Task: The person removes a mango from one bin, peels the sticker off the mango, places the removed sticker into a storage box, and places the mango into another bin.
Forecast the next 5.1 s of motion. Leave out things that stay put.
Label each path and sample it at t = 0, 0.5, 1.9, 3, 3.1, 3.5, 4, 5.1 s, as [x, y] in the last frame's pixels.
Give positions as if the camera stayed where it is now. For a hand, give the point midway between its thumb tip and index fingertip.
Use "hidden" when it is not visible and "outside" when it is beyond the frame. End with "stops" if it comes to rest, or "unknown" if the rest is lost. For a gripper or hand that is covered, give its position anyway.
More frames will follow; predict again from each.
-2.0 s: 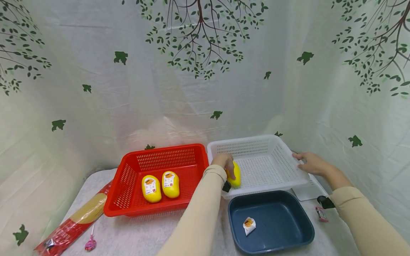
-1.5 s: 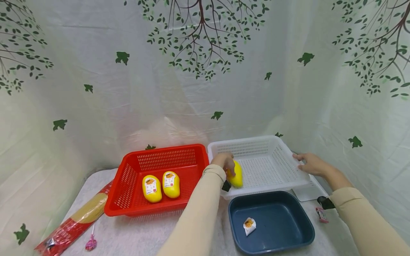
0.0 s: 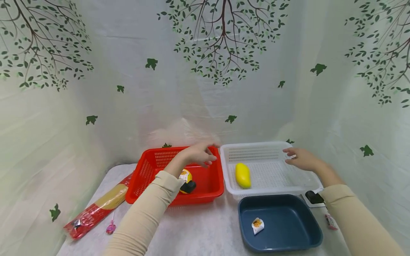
yellow mango: [167, 183] [167, 183] [167, 183] [166, 184] [165, 184] [165, 185] [166, 185] [173, 175]
white fruit sticker with orange picture: [166, 180] [166, 180] [166, 180] [166, 180] [166, 181] [166, 182] [165, 181] [172, 172]
left hand: [212, 154] [163, 155] [127, 182] stops
right hand: [278, 156] [240, 153] [159, 171] [152, 175] [152, 176] [153, 180] [153, 179] [160, 170]

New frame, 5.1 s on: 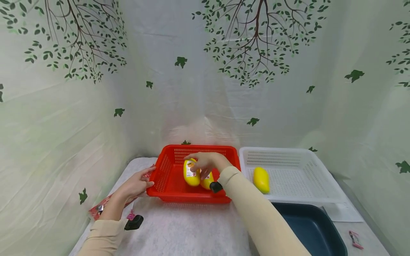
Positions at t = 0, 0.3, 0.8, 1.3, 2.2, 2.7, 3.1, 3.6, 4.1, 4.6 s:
yellow mango: [192, 173] [193, 172] [197, 175] [201, 181] [200, 204] [200, 221] [203, 232] stops
white fruit sticker with orange picture: [191, 169] [193, 169] [197, 171] [202, 177] [201, 200] [201, 217] [204, 227] stops
right hand: [182, 166] [183, 166] [187, 167] [191, 174] [190, 194] [190, 211] [193, 222] stops

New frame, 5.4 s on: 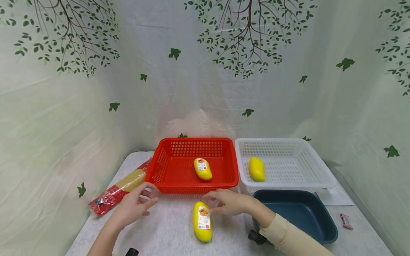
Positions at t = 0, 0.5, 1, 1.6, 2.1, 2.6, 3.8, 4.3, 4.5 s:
left hand: [153, 195] [181, 210] [192, 214] [193, 214] stops

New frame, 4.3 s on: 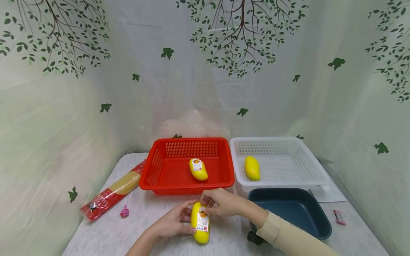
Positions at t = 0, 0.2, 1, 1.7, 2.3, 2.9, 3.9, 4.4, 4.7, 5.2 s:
right hand: [197, 210] [196, 211] [196, 211] [197, 212] [200, 215] [198, 213] [202, 217] [203, 217] stops

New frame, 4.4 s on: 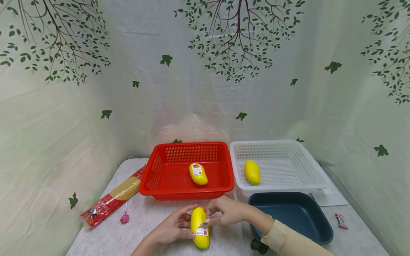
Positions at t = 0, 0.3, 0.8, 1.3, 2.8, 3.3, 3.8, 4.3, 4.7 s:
white fruit sticker with orange picture: [202, 227] [203, 227] [203, 228] [204, 230] [232, 211] [263, 210] [280, 217] [286, 220] [288, 222]
right hand: [203, 222] [203, 223] [204, 224] [205, 226] [228, 209] [259, 209] [276, 216] [278, 217] [279, 218]

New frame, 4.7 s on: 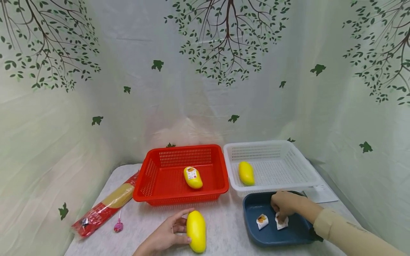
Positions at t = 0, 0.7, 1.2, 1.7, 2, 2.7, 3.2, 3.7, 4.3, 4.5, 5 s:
yellow mango: [196, 231] [197, 231] [195, 226] [196, 228] [199, 213] [219, 160] [238, 147] [250, 146] [263, 154] [265, 156] [265, 158]
left hand: [187, 223] [188, 223] [186, 218] [190, 213] [194, 200] [213, 152] [232, 140] [246, 139] [258, 147] [260, 149] [259, 151]
right hand: [273, 218] [272, 215] [265, 203] [271, 178] [283, 167] [301, 166] stops

